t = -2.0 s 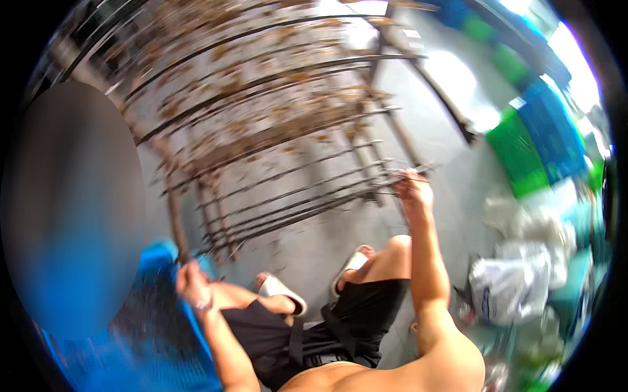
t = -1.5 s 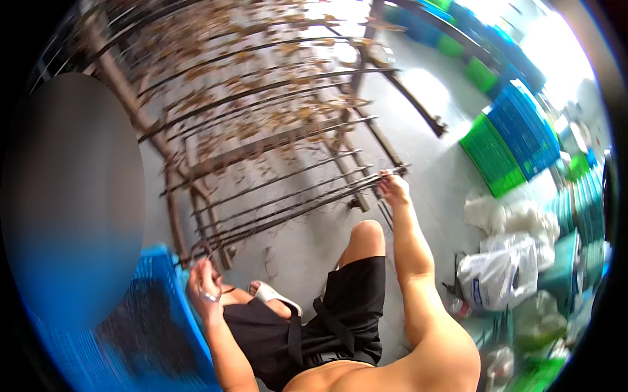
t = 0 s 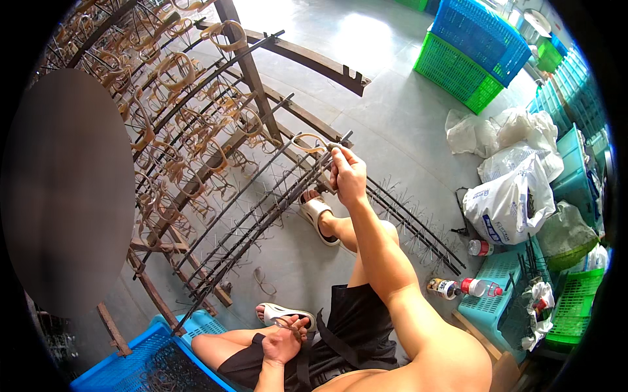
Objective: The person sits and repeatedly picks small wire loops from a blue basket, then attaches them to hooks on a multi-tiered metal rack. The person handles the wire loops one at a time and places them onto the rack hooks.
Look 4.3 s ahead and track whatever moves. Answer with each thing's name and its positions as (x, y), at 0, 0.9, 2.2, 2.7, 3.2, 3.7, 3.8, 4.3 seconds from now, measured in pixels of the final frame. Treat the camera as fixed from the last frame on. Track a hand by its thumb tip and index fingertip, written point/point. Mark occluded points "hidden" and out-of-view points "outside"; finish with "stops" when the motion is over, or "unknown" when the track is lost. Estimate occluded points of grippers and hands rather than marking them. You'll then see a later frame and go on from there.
tan eyeglass frame: (314, 149) (310, 151) (302, 165) stops
tan eyeglass frame: (286, 325) (269, 322) hidden (289, 186) (277, 189) (277, 189) (273, 187) (274, 178)
left hand: (288, 334)/(296, 315) (286, 332)/(279, 325) (211, 369)/(206, 372) (219, 378)/(221, 376) (200, 380)/(184, 378) (201, 380)/(187, 376) (199, 382)/(183, 380) (203, 384)/(181, 387)
right hand: (335, 150)/(328, 151) (325, 150)/(322, 149) (342, 183)/(336, 179) (308, 171)/(302, 170) (291, 187)/(285, 183) (289, 183)/(286, 183) (288, 183)/(285, 180) (286, 173)/(286, 171)

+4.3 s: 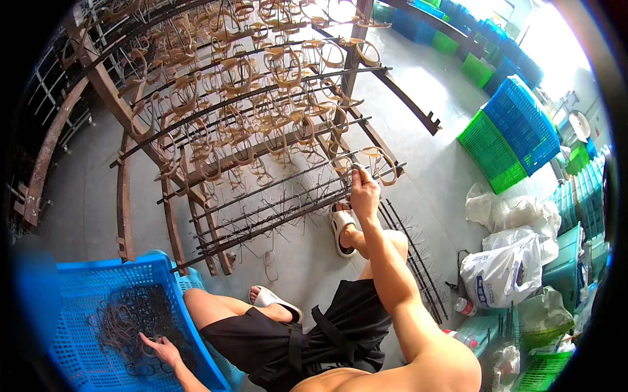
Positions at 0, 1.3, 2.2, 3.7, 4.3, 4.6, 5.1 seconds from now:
tan eyeglass frame: hidden (244, 299) (312, 304) (310, 187) (310, 185) (319, 192) (319, 192)
tan eyeglass frame: hidden (215, 302) hidden (269, 286) (262, 287) (251, 269) (292, 199)
tan eyeglass frame: hidden (193, 313) hidden (277, 310) (264, 323) (270, 312) (264, 305)
left hand: (162, 340)/(138, 334) (218, 309)/(193, 300) (295, 307)/(293, 305) (266, 312)/(270, 303) (245, 309)/(247, 303) (244, 297)/(243, 289) (245, 292)/(253, 290)
right hand: (355, 169)/(353, 169) (251, 297)/(239, 269) (333, 299)/(327, 295) (321, 190)/(315, 189) (324, 185)/(319, 188) (319, 221)/(330, 205) (306, 209)/(302, 205)

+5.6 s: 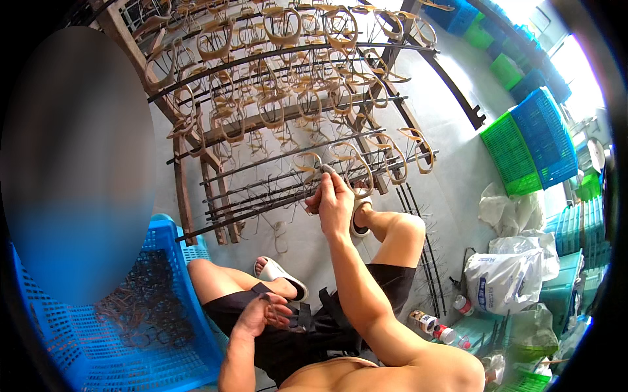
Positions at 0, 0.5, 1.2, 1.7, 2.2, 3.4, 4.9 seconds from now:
tan eyeglass frame: (275, 309) (284, 311) (244, 255) (272, 248) (279, 190) (277, 196) (277, 196)
tan eyeglass frame: hidden hidden hidden hidden hidden (155, 293) (226, 206)
left hand: (264, 292)/(283, 302) (273, 294)/(284, 297) (230, 280)/(247, 272) (177, 277)/(179, 270) (182, 289)/(172, 288) (153, 292)/(158, 290) (149, 295)/(151, 291)
right hand: (326, 174)/(318, 184) (317, 178)/(311, 186) (261, 288)/(257, 270) (282, 255)/(276, 250) (292, 195)/(287, 193) (270, 220)/(278, 201) (233, 209)/(234, 203)

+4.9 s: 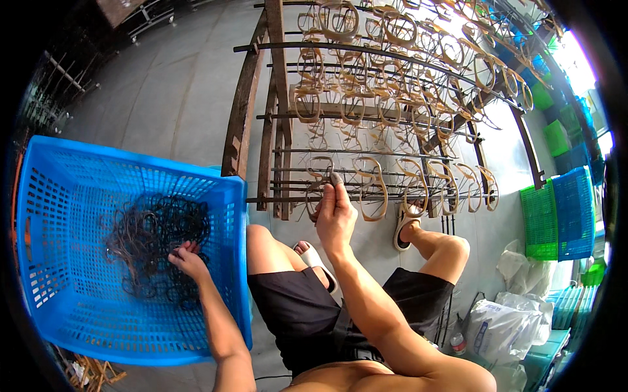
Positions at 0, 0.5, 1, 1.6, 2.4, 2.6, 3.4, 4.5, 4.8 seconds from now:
tan eyeglass frame: (320, 182) (326, 237) hidden hidden hidden hidden hidden hidden hidden
tan eyeglass frame: (182, 251) (214, 239) (320, 279) (355, 273) (518, 235) (511, 203) (471, 185) stops
left hand: (177, 248)/(179, 244) (218, 262)/(214, 260) (310, 304)/(312, 299) (188, 253)/(183, 255) (181, 244)/(176, 243) (167, 255)/(167, 252) (180, 258)/(173, 252) (181, 249)/(188, 249) (178, 256)/(184, 255)
right hand: (328, 188)/(328, 183) (337, 235)/(341, 229) (320, 271)/(320, 265) (375, 270)/(369, 261) (516, 233)/(512, 225) (515, 223)/(514, 217) (488, 191)/(485, 189) (480, 189)/(477, 185) (483, 188)/(480, 184)

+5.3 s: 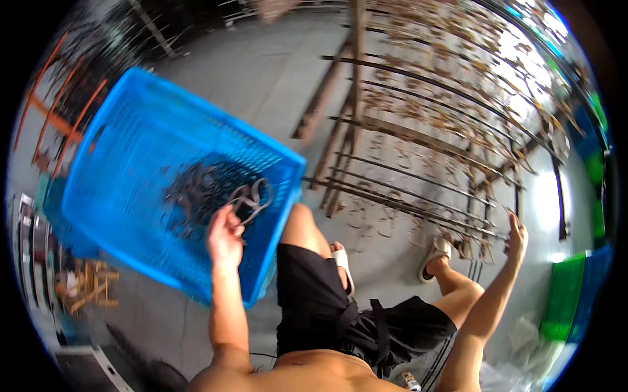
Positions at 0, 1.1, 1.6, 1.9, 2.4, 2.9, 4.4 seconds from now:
tan eyeglass frame: (250, 201) (470, 219) (461, 206) (451, 205) (468, 213) (470, 222) (470, 222)
tan eyeglass frame: (240, 211) (311, 255) (303, 277) (304, 259) (343, 239) (346, 279) (451, 209)
left hand: (220, 213)/(227, 210) (310, 256)/(310, 243) (293, 282)/(292, 270) (294, 266)/(290, 263) (327, 245)/(328, 244) (351, 268)/(350, 263) (233, 226)/(230, 216)
right hand: (512, 214)/(515, 226) (494, 235)/(496, 227) (488, 219)/(485, 216) (477, 216)/(474, 210) (485, 214)/(484, 213) (362, 276)/(359, 259) (464, 217)/(456, 219)

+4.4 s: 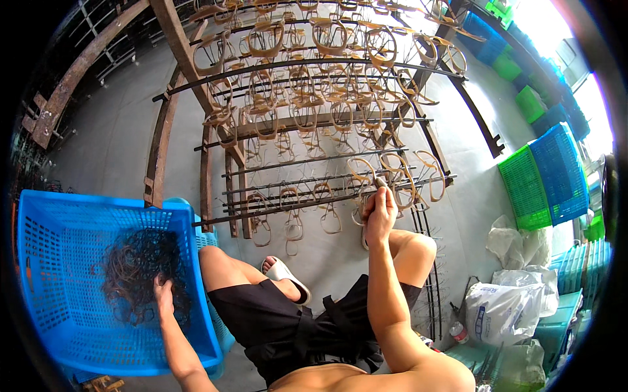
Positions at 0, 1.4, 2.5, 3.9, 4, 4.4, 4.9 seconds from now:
tan eyeglass frame: hidden (231, 282) (318, 256) (317, 186) (318, 185) (312, 183) (311, 186)
tan eyeglass frame: hidden hidden (240, 289) (260, 284) (259, 284) (261, 283) (256, 274)
left hand: (168, 280)/(162, 271) (221, 273)/(216, 267) (242, 283)/(241, 265) (257, 284)/(255, 271) (257, 284)/(255, 272) (258, 285)/(257, 272) (258, 284)/(255, 277)
right hand: (382, 188)/(374, 193) (337, 230)/(345, 214) (323, 252)/(328, 252) (329, 194)/(323, 190) (329, 193)/(323, 191) (321, 192)/(317, 187) (319, 191)/(319, 184)

